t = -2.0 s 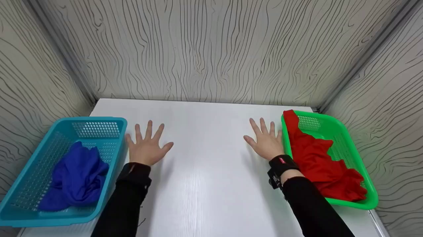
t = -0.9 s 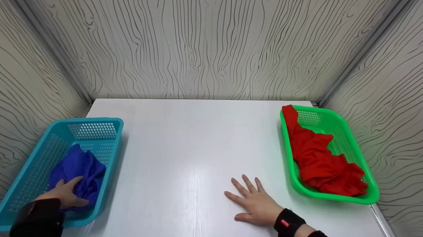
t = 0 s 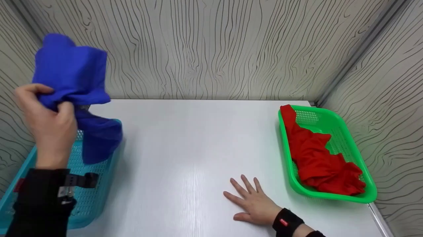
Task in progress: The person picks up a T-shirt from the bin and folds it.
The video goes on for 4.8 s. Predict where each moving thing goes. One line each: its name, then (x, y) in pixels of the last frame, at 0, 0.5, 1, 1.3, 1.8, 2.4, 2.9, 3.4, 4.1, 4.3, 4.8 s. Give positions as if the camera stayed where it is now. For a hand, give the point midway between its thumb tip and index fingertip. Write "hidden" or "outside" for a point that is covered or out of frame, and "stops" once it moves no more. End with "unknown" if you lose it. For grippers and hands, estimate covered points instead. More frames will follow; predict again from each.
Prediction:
blue T-shirt: (76, 89) (190, 139) (215, 167) (216, 174) (209, 160) (205, 159) (207, 168) (228, 169) (241, 153) (238, 156) (228, 167)
left hand: (65, 106) (184, 127) (214, 155) (223, 152) (212, 139) (166, 115) (196, 141) (204, 168) (159, 148) (161, 149) (166, 162)
right hand: (234, 210) (232, 187) (238, 149) (224, 149) (230, 159) (249, 156) (227, 155) (245, 135) (307, 107) (302, 111) (296, 121)

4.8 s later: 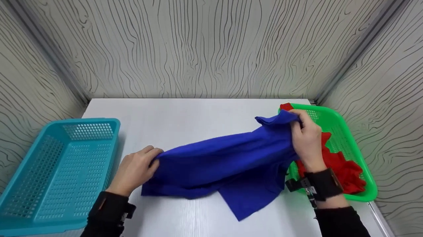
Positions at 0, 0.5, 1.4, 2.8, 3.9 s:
blue T-shirt: (228, 166) (221, 168) (208, 160) (210, 165) (214, 159)
left hand: (165, 162) (148, 154) unknown
right hand: (296, 120) (288, 137) unknown

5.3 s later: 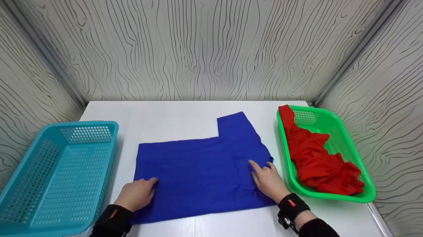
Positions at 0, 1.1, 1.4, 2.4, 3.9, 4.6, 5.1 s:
blue T-shirt: (205, 174) (210, 188) (209, 190) (209, 181) (209, 189) (205, 172) (216, 166)
left hand: (160, 190) (164, 183) (158, 179) (156, 157) (177, 203) (212, 212) (207, 214)
right hand: (257, 174) (250, 162) (259, 161) (260, 136) (259, 182) (218, 163) (217, 181)

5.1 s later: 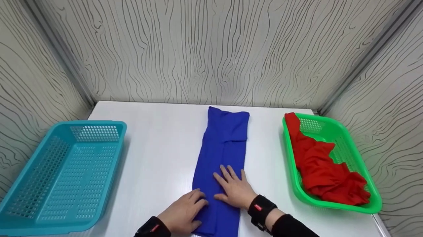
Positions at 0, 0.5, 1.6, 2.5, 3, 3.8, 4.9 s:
blue T-shirt: (220, 170) (226, 163) (228, 153) (228, 167) (226, 167) (226, 164) (220, 195)
left hand: (210, 218) (213, 213) (216, 194) (216, 166) (208, 203) (210, 186) (202, 172)
right hand: (221, 185) (226, 191) (261, 197) (255, 165) (255, 204) (263, 187) (251, 177)

